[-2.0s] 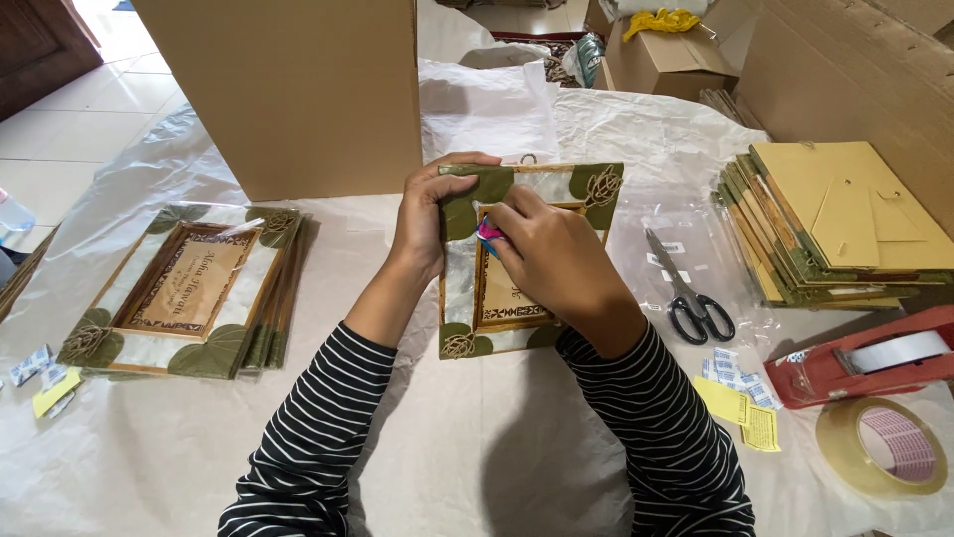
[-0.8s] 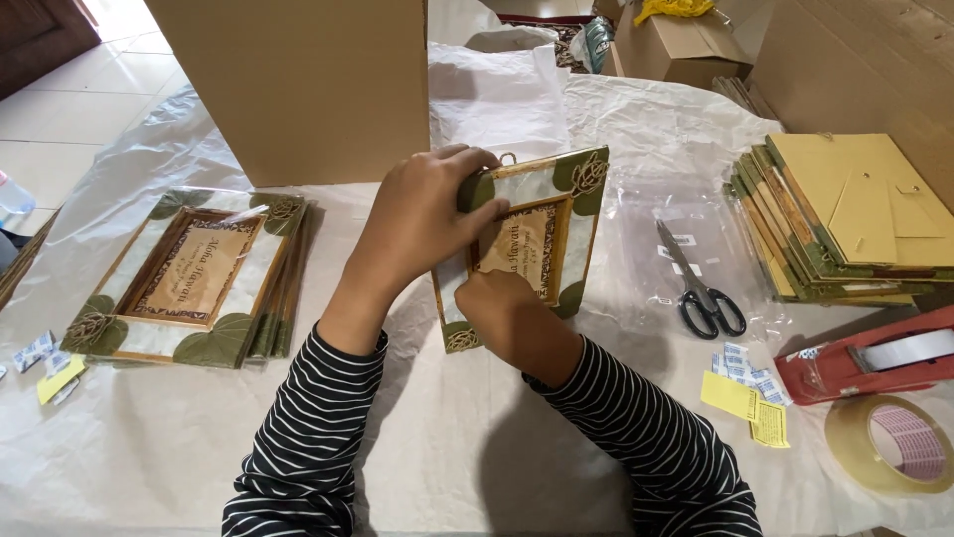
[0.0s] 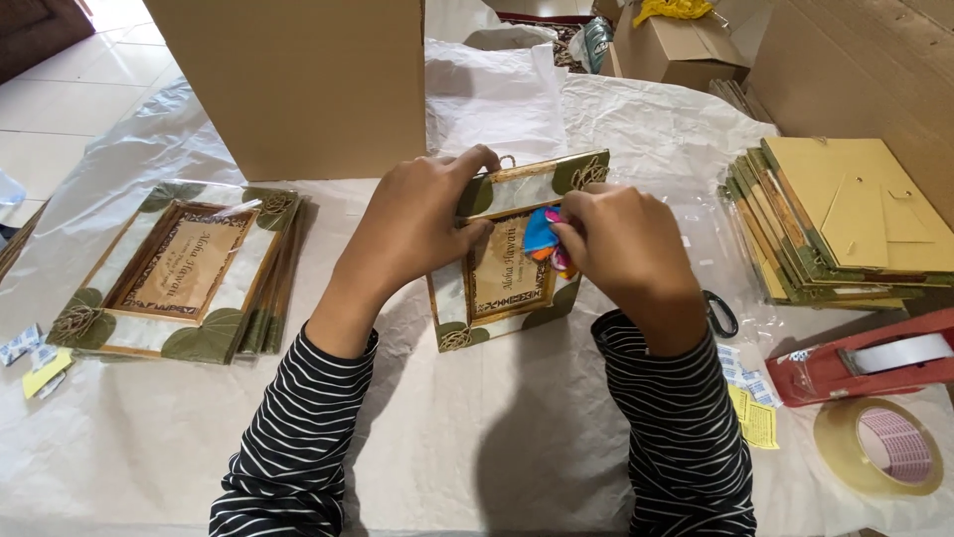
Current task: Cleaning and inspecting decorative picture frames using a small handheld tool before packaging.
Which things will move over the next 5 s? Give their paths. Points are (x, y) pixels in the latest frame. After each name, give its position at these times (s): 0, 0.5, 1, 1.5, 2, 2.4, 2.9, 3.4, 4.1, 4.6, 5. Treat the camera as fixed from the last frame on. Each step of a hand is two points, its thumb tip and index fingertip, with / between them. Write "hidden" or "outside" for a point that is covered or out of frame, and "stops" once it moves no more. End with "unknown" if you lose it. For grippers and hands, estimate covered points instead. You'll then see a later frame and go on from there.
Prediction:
small blue and pink cloth: (546, 239) (535, 262) (533, 271) (478, 316) (478, 308) (476, 266) (536, 238) (522, 250) (487, 272) (532, 261) (497, 282)
left hand: (479, 233)/(492, 166) (474, 229)/(488, 166) (476, 236)/(489, 170) (475, 234)/(491, 169) (496, 209)/(496, 173) (490, 191)/(498, 173) (487, 213)/(489, 170) (470, 231)/(481, 169) stops
right hand: (557, 232)/(571, 234) (552, 243)/(561, 251) (553, 254)/(561, 251) (489, 308)/(502, 308) (478, 284)/(498, 304) (480, 233)/(494, 255) (548, 215)/(559, 223) (535, 228)/(540, 235) (496, 264)/(510, 275) (547, 250)/(560, 255) (497, 256)/(510, 276)

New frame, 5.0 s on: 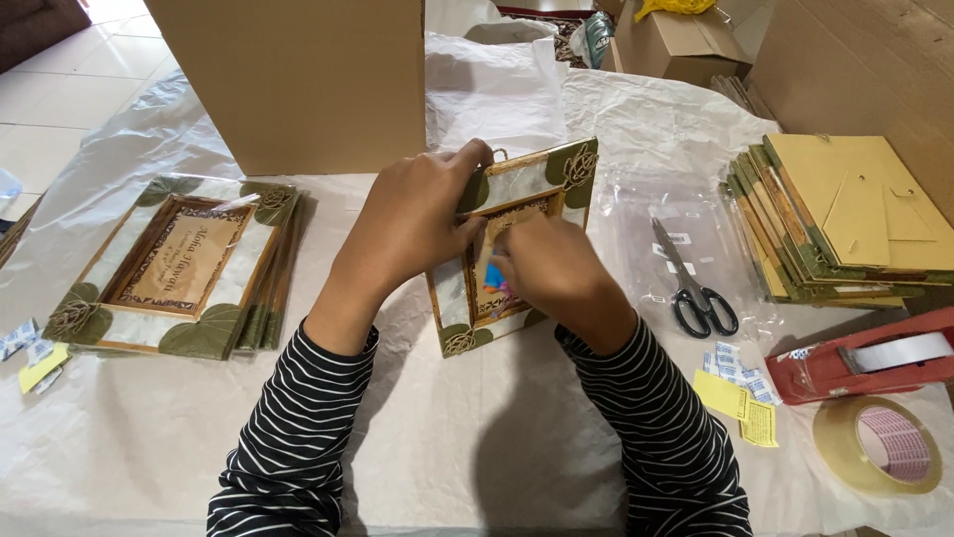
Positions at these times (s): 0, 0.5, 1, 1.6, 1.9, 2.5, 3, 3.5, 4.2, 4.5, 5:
small blue and pink cloth: (496, 279) (486, 293) (525, 281) (482, 316) (499, 322) (600, 286) (484, 332) (490, 325) (517, 284) (515, 252) (501, 232)
left hand: (472, 228)/(485, 162) (471, 229)/(484, 161) (472, 227)/(484, 158) (472, 230)/(485, 158) (474, 230)/(487, 157) (471, 230)/(483, 155) (473, 229)/(485, 156) (473, 229)/(486, 156) (475, 230)/(486, 154) (472, 228)/(483, 153) (485, 186)/(487, 168)
right hand: (497, 252)/(510, 272) (499, 266)/(511, 290) (555, 262)/(546, 268) (484, 295)/(499, 302) (510, 264)/(508, 287) (528, 260)/(539, 285) (495, 307)/(500, 316) (503, 314)/(506, 308) (525, 257)/(539, 274) (519, 235)/(534, 242) (506, 213)/(512, 223)

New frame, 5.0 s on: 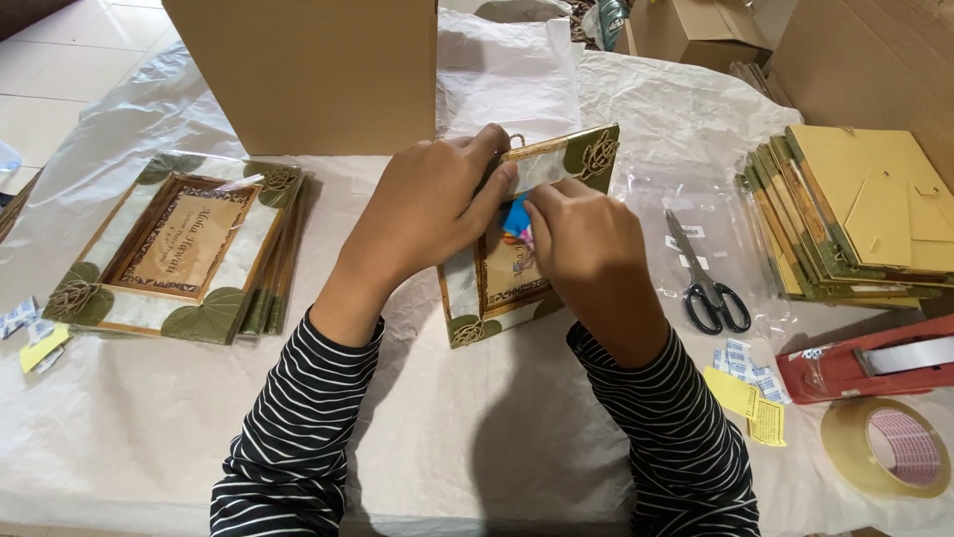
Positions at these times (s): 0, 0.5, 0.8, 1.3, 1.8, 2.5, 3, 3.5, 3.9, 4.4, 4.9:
green and white leaf picture frame: (525, 240) (520, 248) (525, 246) (516, 249) (486, 236) (496, 245) (548, 248) (536, 249) (530, 242) (546, 272) (549, 278)
small blue and pink cloth: (519, 222) (546, 231) (529, 285) (558, 269) (536, 252) (549, 264) (593, 277) (623, 258) (623, 248) (657, 272) (661, 287)
left hand: (505, 174)/(507, 155) (509, 183)/(505, 162) (513, 196)/(509, 160) (493, 213)/(488, 165) (464, 197)/(455, 155) (450, 272)/(447, 259) (505, 303)/(485, 257) (491, 302)/(475, 250) (496, 300)/(477, 256) (506, 316)/(485, 283) (502, 315)/(483, 286)
right hand: (525, 203)/(530, 214) (483, 254)/(496, 268) (497, 325)/(501, 320) (546, 289)/(542, 282) (519, 256)/(572, 214) (531, 261)/(582, 222) (571, 280)/(625, 251) (638, 249)/(647, 246) (615, 254)/(611, 234) (640, 265)/(633, 257) (638, 287)/(666, 280)

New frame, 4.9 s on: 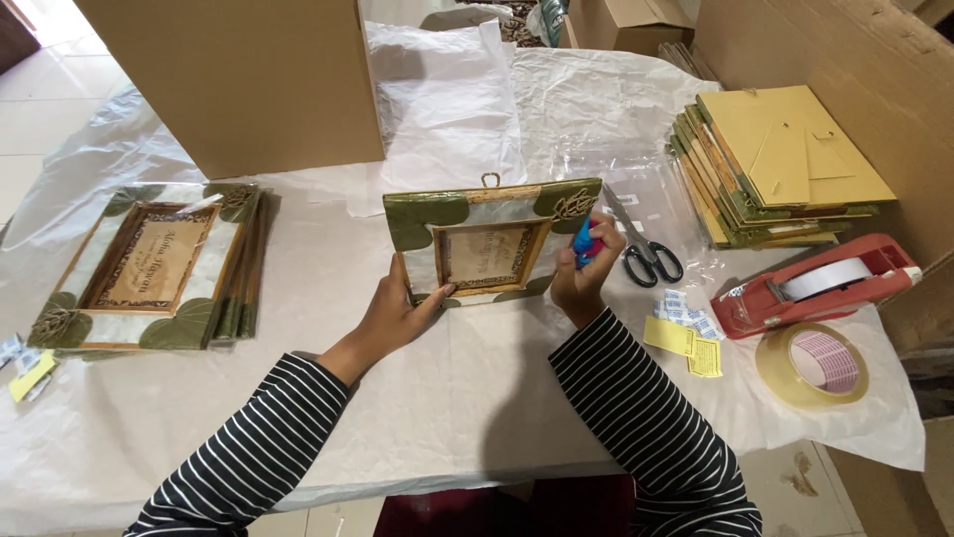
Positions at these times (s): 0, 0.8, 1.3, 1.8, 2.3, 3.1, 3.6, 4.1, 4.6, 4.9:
small blue and pink cloth: (586, 243) (581, 237) (578, 239) (570, 239) (589, 236) (559, 239) (551, 241) (556, 240) stops
right hand: (566, 246)/(590, 237) (575, 237)/(586, 235) (583, 232)/(583, 228) (568, 233)/(563, 217) (560, 234)/(588, 221) (540, 235)/(554, 234) (527, 239)/(542, 236) (532, 235)/(545, 234) (547, 241)/(570, 228) (549, 240)/(578, 210)

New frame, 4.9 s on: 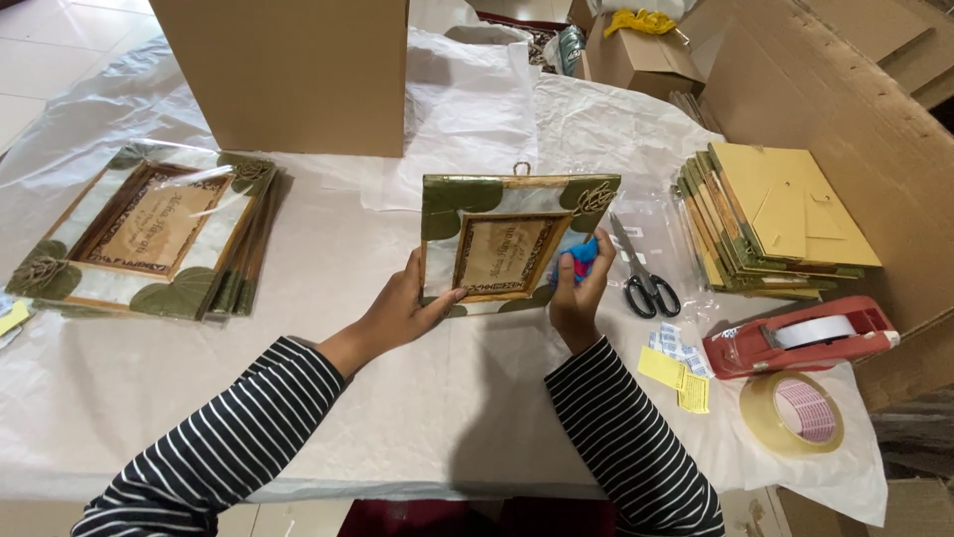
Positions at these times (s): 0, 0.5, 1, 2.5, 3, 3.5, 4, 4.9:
small blue and pink cloth: (577, 261) (568, 275) (561, 278) (566, 278) (574, 267) (574, 265) (574, 265) (564, 278)
left hand: (460, 295)/(449, 253) (459, 293)/(447, 246) (459, 294)/(448, 242) (464, 293)/(437, 227) stops
right hand: (564, 257)/(595, 231) (581, 245)/(566, 249) (584, 230)/(559, 242) (584, 249)/(562, 248) (544, 250)/(558, 270) (546, 243)/(555, 265) (545, 244)/(555, 265) (579, 249)/(567, 272)

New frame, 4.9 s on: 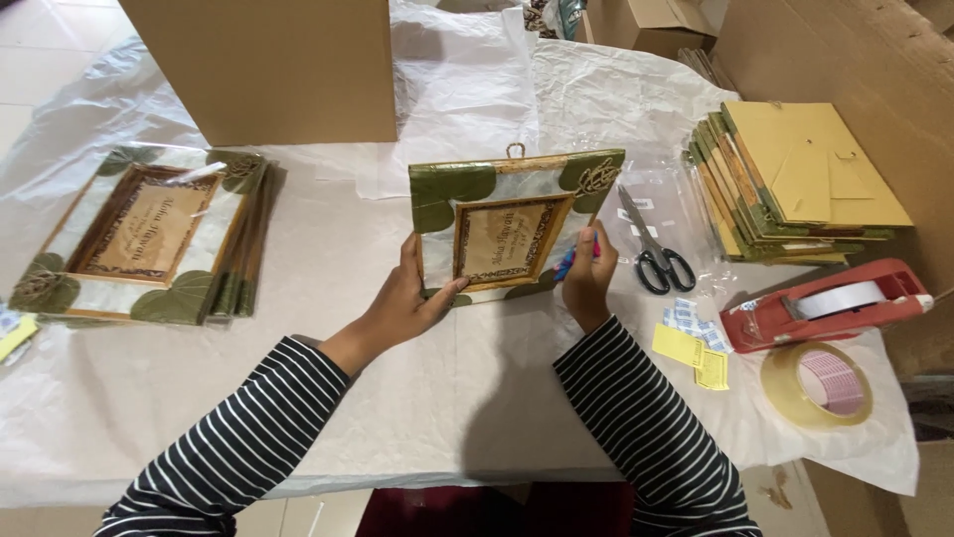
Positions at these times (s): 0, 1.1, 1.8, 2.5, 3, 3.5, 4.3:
green and white leaf picture frame: (510, 231) (503, 227) (469, 252) (451, 234) (456, 232) (463, 243) (464, 251)
small blue and pink cloth: (572, 260) (586, 258) (504, 301) (546, 259) (524, 251) (489, 275) (492, 273)
left hand: (463, 281)/(433, 213) (462, 276)/(426, 204) (487, 304)/(484, 267) (444, 295)/(450, 293) (419, 279)/(428, 255) (444, 285)/(451, 261) (450, 287)/(456, 261)
right hand: (587, 228)/(575, 252) (545, 236)/(567, 259) (490, 287)/(496, 282) (538, 262)/(555, 251) (506, 254)/(521, 242) (460, 328)/(473, 269) (480, 300)/(480, 251)

